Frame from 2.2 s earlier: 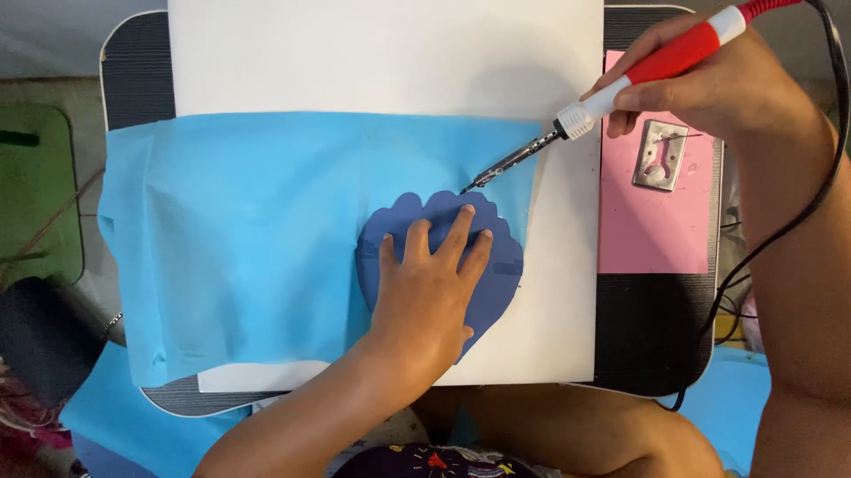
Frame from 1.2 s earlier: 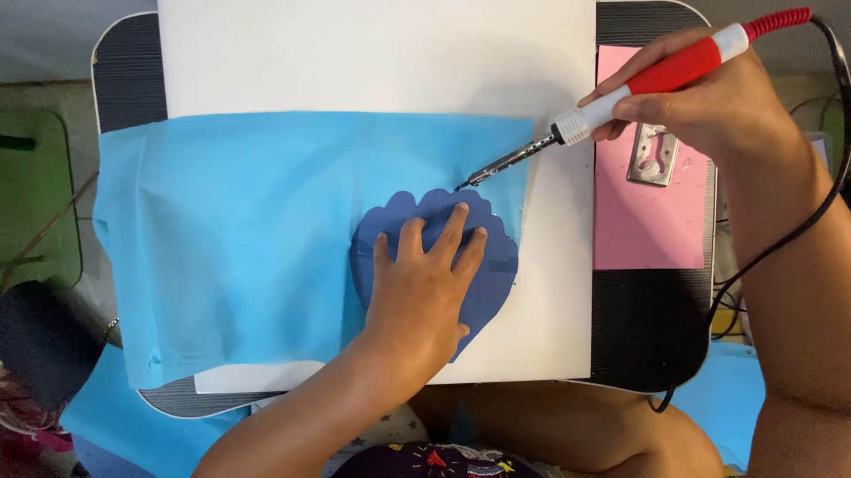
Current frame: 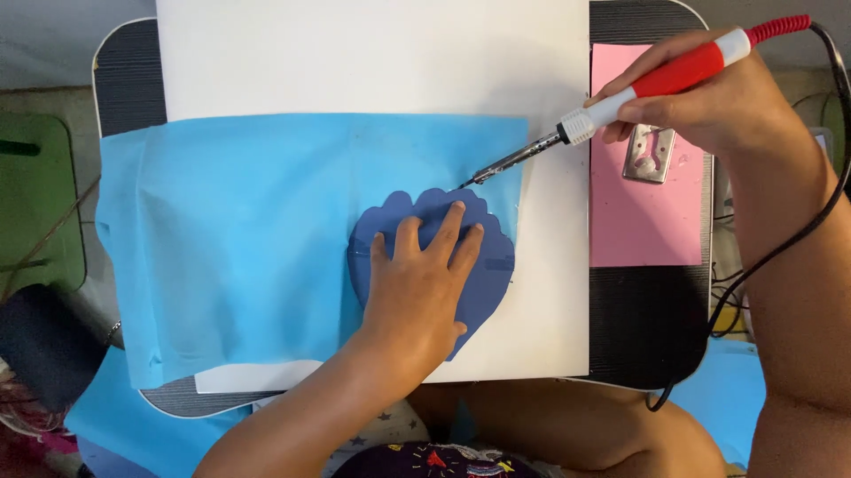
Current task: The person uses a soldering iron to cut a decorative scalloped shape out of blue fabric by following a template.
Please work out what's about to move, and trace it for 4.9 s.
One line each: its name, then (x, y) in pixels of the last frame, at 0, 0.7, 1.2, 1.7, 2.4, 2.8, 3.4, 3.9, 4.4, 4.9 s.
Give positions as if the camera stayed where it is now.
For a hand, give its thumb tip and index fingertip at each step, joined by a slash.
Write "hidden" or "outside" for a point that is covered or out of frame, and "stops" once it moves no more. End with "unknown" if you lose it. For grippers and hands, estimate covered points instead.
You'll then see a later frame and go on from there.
red and white soldering iron: (605, 113) (621, 137) (630, 168) (624, 225) (614, 280) (613, 291) (608, 281) (646, 204) (645, 182) (647, 194)
right hand: (632, 120)/(625, 92) (640, 146)/(643, 118) (640, 186)/(648, 150) (630, 243)/(648, 215) (613, 287)/(644, 282) (610, 301)/(641, 295) (610, 297)/(637, 283) (656, 230)/(673, 189) (666, 200)/(667, 171) (665, 216)/(668, 183)

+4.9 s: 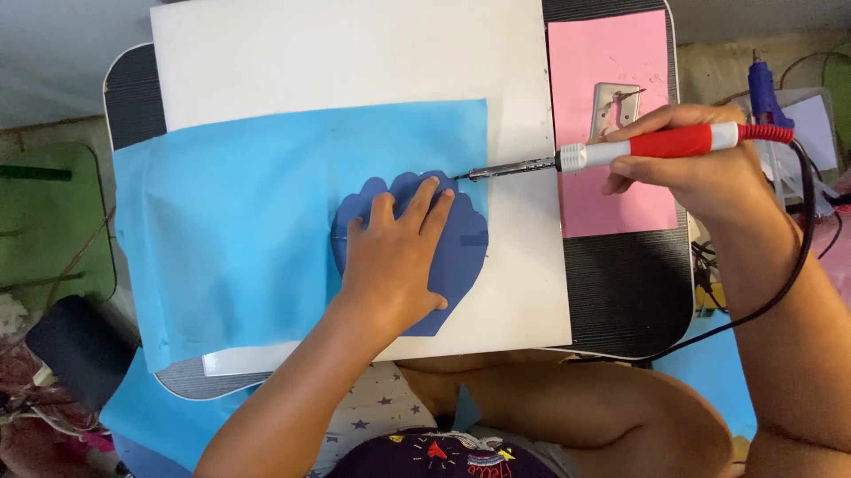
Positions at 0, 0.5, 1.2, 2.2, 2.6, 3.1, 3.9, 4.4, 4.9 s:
red and white soldering iron: (601, 154) (598, 207) (545, 293) outside (450, 4) (417, 25) (428, 23) (441, 18) (433, 21)
left hand: (438, 299)/(442, 191) (441, 301)/(440, 193) (433, 303)/(447, 199) (456, 281)/(420, 195) (454, 281)/(413, 191) (453, 282)/(418, 193) stops
right hand: (620, 173)/(618, 140) (604, 230)/(620, 199) (551, 313)/(560, 298) outside outside (435, 26)/(402, 8) (445, 19)/(416, 9) (456, 5)/(431, 3) (446, 12)/(422, 12)

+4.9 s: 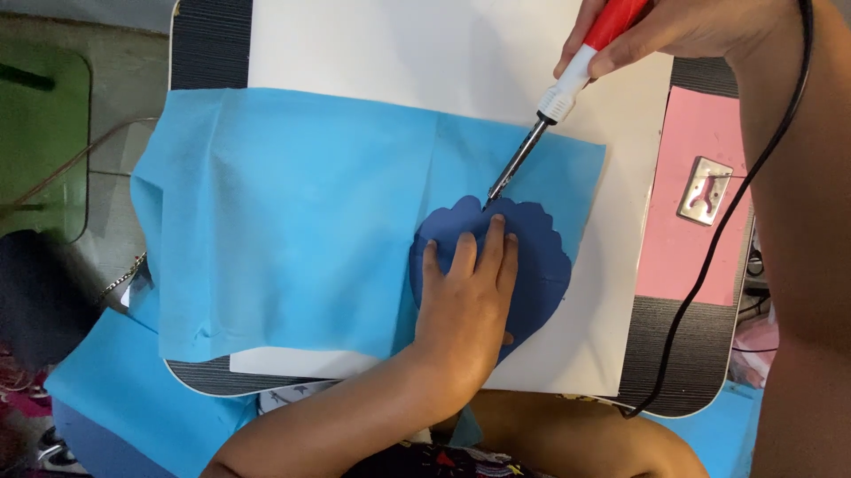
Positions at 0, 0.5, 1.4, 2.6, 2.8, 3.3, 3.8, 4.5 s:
red and white soldering iron: (576, 74) (586, 68) (615, 91) (645, 130) (649, 138) (658, 156) (665, 199) (674, 251)
right hand: (594, 71)/(568, 60) (610, 59)/(587, 54) (645, 89)/(627, 68) (672, 134)/(669, 105) (677, 145)/(679, 113) (681, 161)/(684, 142) (686, 216)/(707, 194) (686, 271)/(713, 253)

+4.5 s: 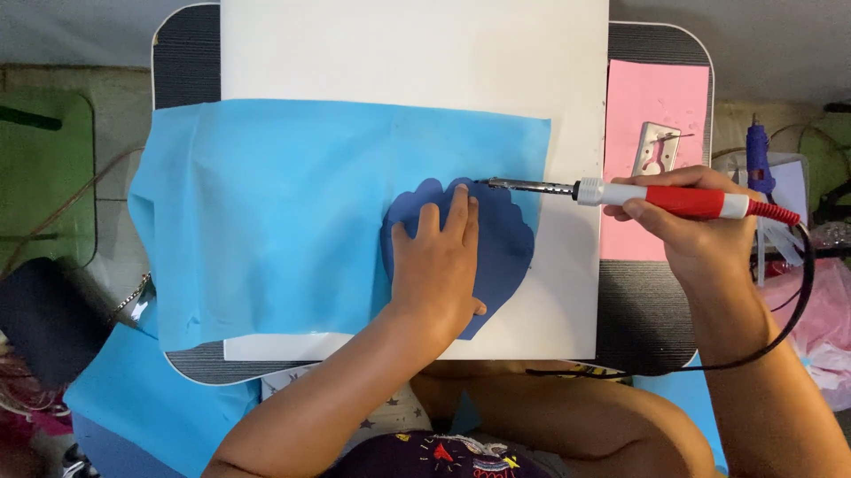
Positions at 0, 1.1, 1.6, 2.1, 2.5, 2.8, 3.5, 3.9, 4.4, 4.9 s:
red and white soldering iron: (618, 195) (576, 54) (503, 39) (484, 39) (478, 40) (481, 34) (492, 34) (510, 35) (560, 81) (579, 114)
left hand: (482, 304)/(467, 199) (488, 287)/(470, 196) (487, 284)/(468, 191) (484, 285)/(461, 187) (483, 284)/(460, 186) (481, 282)/(463, 187) (478, 283)/(464, 188) (480, 284)/(464, 188) (489, 285)/(445, 187) (486, 277)/(445, 177)
right hand: (631, 212)/(652, 191) (598, 55)/(597, 22) (512, 43)/(490, 10) (499, 44)/(474, 14) (496, 42)/(469, 18) (496, 31)/(473, 18) (504, 30)/(481, 9) (524, 30)/(502, 13) (579, 85)/(578, 58) (602, 122)/(621, 98)

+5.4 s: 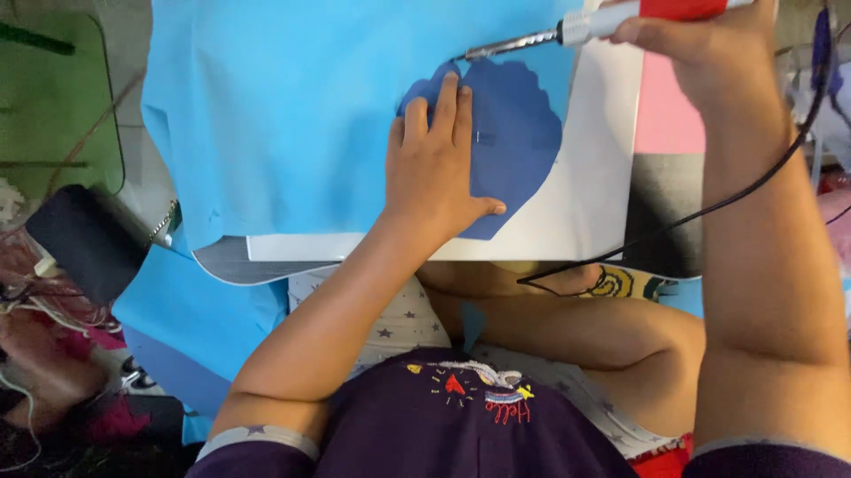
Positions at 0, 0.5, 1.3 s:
red and white soldering iron: (605, 21) (620, 34) (573, 157)
left hand: (502, 197)/(457, 89) (504, 206)/(462, 93) (497, 216)/(463, 102)
right hand: (634, 36)/outside (637, 50)/(665, 12) (561, 171)/(599, 151)

